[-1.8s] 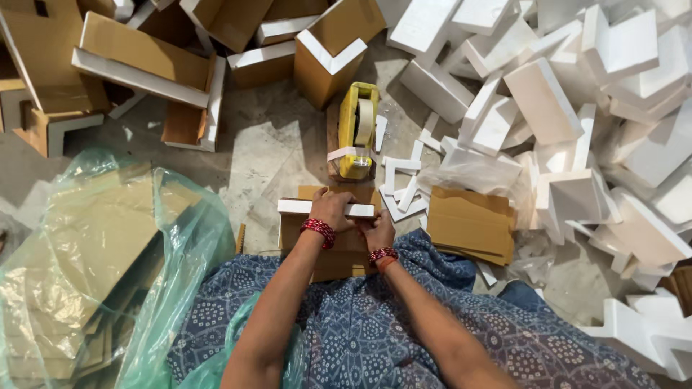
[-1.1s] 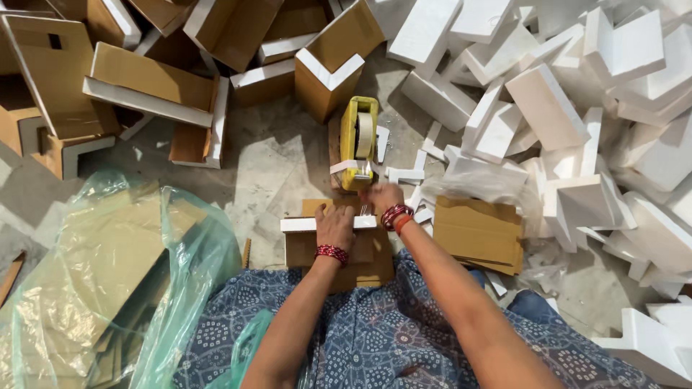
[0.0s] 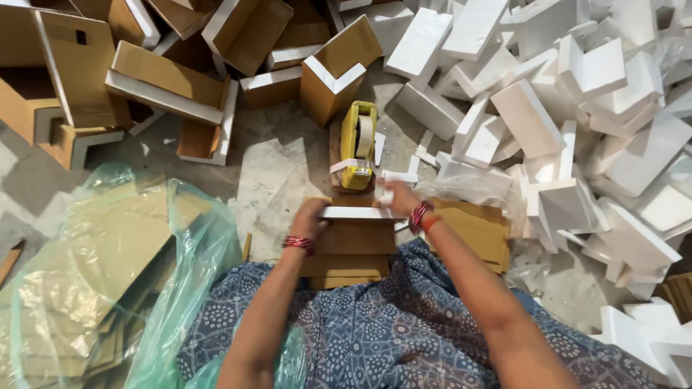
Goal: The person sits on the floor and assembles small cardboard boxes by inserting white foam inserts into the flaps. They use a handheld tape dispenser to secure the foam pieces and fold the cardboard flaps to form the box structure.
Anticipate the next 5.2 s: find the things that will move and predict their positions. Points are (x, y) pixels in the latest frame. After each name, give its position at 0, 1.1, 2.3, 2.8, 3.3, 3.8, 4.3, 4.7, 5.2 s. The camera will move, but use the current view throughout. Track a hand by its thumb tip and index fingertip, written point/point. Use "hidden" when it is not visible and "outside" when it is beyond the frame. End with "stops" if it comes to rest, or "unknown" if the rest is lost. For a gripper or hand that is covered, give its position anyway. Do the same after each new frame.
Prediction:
foam corner piece lined with cardboard: (357, 227) (381, 235) (381, 240) hidden hidden hidden hidden hidden hidden
white L-shaped foam insert: (564, 207) (564, 207) (564, 207) (564, 207) (564, 207) (533, 179) (343, 254) (357, 232) (352, 238)
large creased cardboard sheet: hidden hidden hidden (387, 232) (387, 232) (365, 232) (340, 221) (352, 200) (382, 197)
left hand: (329, 221)/(327, 206) (353, 235)/(349, 219) (356, 236)/(348, 224) (314, 237)/(310, 226) (327, 244)/(318, 203) (311, 223)/(306, 206) (313, 210)/(314, 205) (324, 232)/(327, 215) (322, 233)/(330, 214)
right hand: (373, 206)/(376, 182) (361, 243)/(360, 237) (365, 217)/(363, 211) (450, 134)/(446, 127) (564, 221)/(572, 183) (568, 207)/(567, 193) (349, 255)/(334, 244) (342, 223)/(333, 206) (451, 241)/(451, 205)

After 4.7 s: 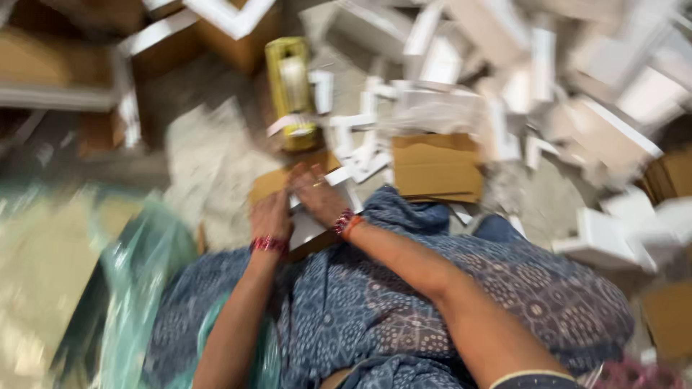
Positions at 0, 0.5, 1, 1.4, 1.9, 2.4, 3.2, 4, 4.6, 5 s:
white L-shaped foam insert: (321, 205) (317, 212) (322, 210) (312, 203) (308, 200) (294, 199) stops
large creased cardboard sheet: (290, 184) (323, 174) (319, 177) (298, 197) (284, 189) (285, 185) (269, 184) (280, 179) (279, 181) (287, 189)
small creased cardboard sheet: (436, 166) (436, 166) (425, 178) (314, 233) (319, 226) (306, 223) (303, 222) (304, 222) stops
left hand: (289, 210)/(287, 192) (286, 213)/(289, 191) (288, 210)/(292, 191) (301, 207)/(301, 191) (290, 205)/(291, 198) (297, 195)/(300, 186) (303, 204)/(307, 184) stops
right hand: (306, 196)/(291, 181) (429, 189)/(424, 151) (433, 185)/(434, 172) (320, 217)/(319, 214) (325, 206)/(316, 179) (316, 189)/(311, 186) (339, 204)/(338, 207) (341, 179)/(341, 168) (322, 186)/(325, 178) (334, 181)/(324, 173)

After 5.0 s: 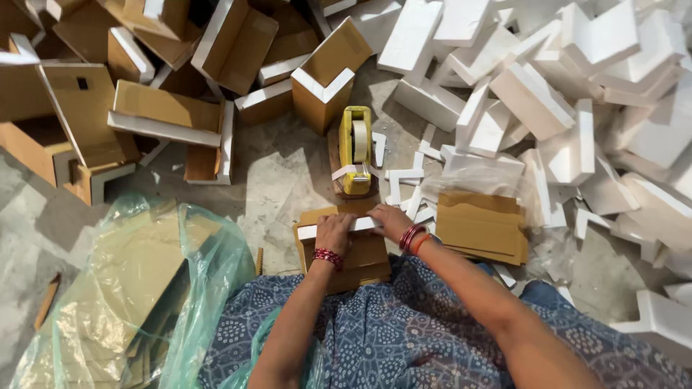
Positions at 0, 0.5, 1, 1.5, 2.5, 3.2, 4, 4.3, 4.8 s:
white L-shaped foam insert: (341, 228) (370, 228) (389, 214) (396, 231) (395, 225) (375, 197) (334, 223) (333, 220) (332, 226)
small creased cardboard sheet: (350, 254) (368, 254) (393, 240) (397, 254) (387, 248) (379, 230) (341, 247) stops
left hand: (348, 236)/(353, 219) (335, 233)/(333, 215) (353, 232)/(356, 212) (364, 244)/(362, 224) (347, 235)/(353, 218) (364, 224)/(351, 221) (346, 226)/(355, 213) (346, 225)/(355, 213) (344, 231)/(355, 218)
right hand: (378, 219)/(369, 211) (370, 175)/(373, 171) (368, 237)/(366, 241) (374, 253)/(371, 251) (373, 223)/(378, 216) (394, 222)/(411, 215) (376, 200)/(372, 197) (373, 237)/(375, 238) (386, 219)/(388, 212)

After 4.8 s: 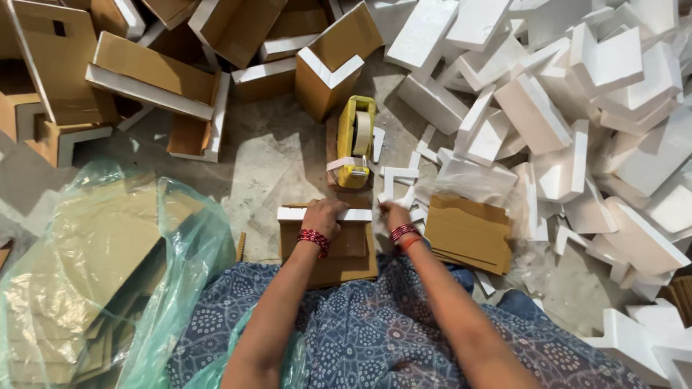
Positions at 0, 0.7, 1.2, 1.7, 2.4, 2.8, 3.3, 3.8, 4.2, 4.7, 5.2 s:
white L-shaped foam insert: (324, 215) (324, 217) (335, 209) (379, 217) (390, 224) (385, 222) (387, 221) (379, 218) (306, 139) hidden hidden
small creased cardboard sheet: (333, 240) (331, 243) (334, 236) (375, 242) (387, 246) (381, 245) (379, 246) (375, 243) hidden hidden hidden
left hand: (335, 221)/(348, 209) (337, 223)/(344, 211) (319, 205)/(325, 202) (347, 221)/(350, 202) (344, 230)/(356, 210) (342, 225)/(347, 214) (355, 227)/(352, 216) (339, 222)/(344, 213) (312, 229)/(310, 221) (322, 237)/(319, 201) (319, 246)/(313, 214)
right hand: (377, 212)/(380, 206) (364, 214)/(366, 216) (371, 216)/(363, 204) (366, 155)/(375, 167) (362, 243)/(357, 238) (357, 252)/(362, 249) (356, 203)/(361, 202) (360, 210)/(364, 197) (400, 185)/(397, 175) (506, 215)/(523, 219) (532, 224)/(538, 204)

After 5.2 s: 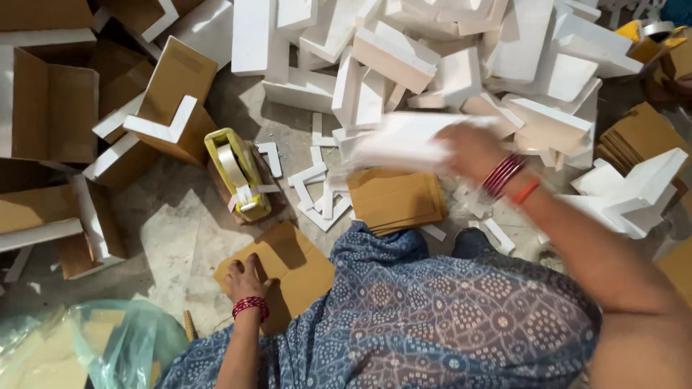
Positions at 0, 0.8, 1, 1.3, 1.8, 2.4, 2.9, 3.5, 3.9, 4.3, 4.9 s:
white L-shaped foam insert: (416, 143) (340, 238) (319, 264) (292, 283) (295, 269) (289, 267) (289, 263) (282, 254) (277, 266) (269, 257) (256, 254)
large creased cardboard sheet: (279, 276) (279, 276) (274, 268) (266, 255) (257, 252) (255, 248) (253, 252) (251, 255) (248, 261) (244, 251) (234, 245)
small creased cardboard sheet: (396, 199) (396, 199) (396, 199) (396, 199) (396, 199) (394, 191) (374, 257) (287, 291) (288, 292) (282, 282) (268, 277)
clear plastic wrapper: (389, 146) (389, 146) (389, 146) (389, 146) (389, 146) (389, 146) (427, 196) (419, 203) stops
left hand: (275, 282)/(252, 256) (262, 269)/(247, 256) (250, 254)/(241, 242) (248, 251)/(245, 243) (280, 272)/(269, 251) (273, 269)/(265, 248) (272, 265)/(270, 245) (291, 253)/(280, 241) (275, 266)/(272, 257) (281, 260)/(272, 246) (275, 259)/(272, 237)
right hand: (441, 164)/(437, 142) (346, 194)/(343, 190) (347, 218)/(335, 217) (309, 242)/(295, 230) (309, 242)/(291, 218) (409, 178)/(394, 158) (376, 220)/(372, 213) (301, 252)/(298, 250) (302, 256)/(288, 249) (295, 237)/(287, 234) (257, 177)/(273, 179)

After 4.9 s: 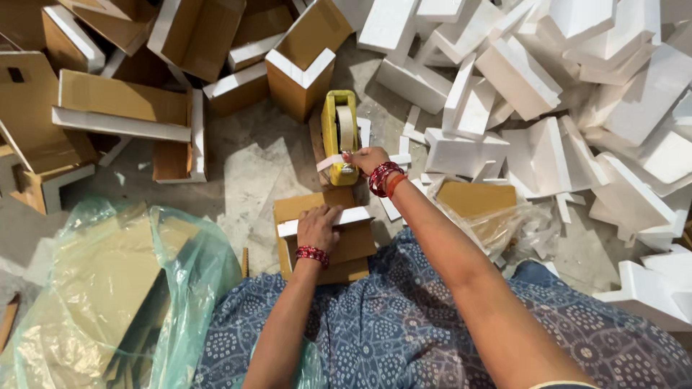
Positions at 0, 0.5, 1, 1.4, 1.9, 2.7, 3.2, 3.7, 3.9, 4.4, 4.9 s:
white L-shaped foam insert: (324, 221) (326, 222) (323, 220) (323, 224) (316, 226) (358, 214) (379, 206) (380, 216) stops
small creased cardboard sheet: (335, 245) (337, 246) (339, 241) (340, 243) (340, 248) (369, 239) (370, 233) (382, 237) (382, 235) (380, 235) (377, 239)
left hand: (334, 234)/(340, 212) (337, 228)/(340, 209) (335, 230)/(338, 209) (332, 236)/(337, 213) (326, 239)/(333, 214) (327, 224)/(327, 204) (348, 221)/(343, 202) (346, 229)/(349, 206) (351, 226)/(345, 207) (344, 223)/(343, 211) (336, 225)/(340, 213)
right hand: (343, 155)/(352, 162) (365, 235)/(370, 231) (370, 218)/(371, 212) (349, 193)/(350, 197) (351, 201)/(356, 205) (351, 156)/(349, 156) (357, 203)/(370, 212) (354, 234)/(351, 232) (354, 234)/(352, 231) (352, 181)/(349, 184) (363, 213)/(367, 208)

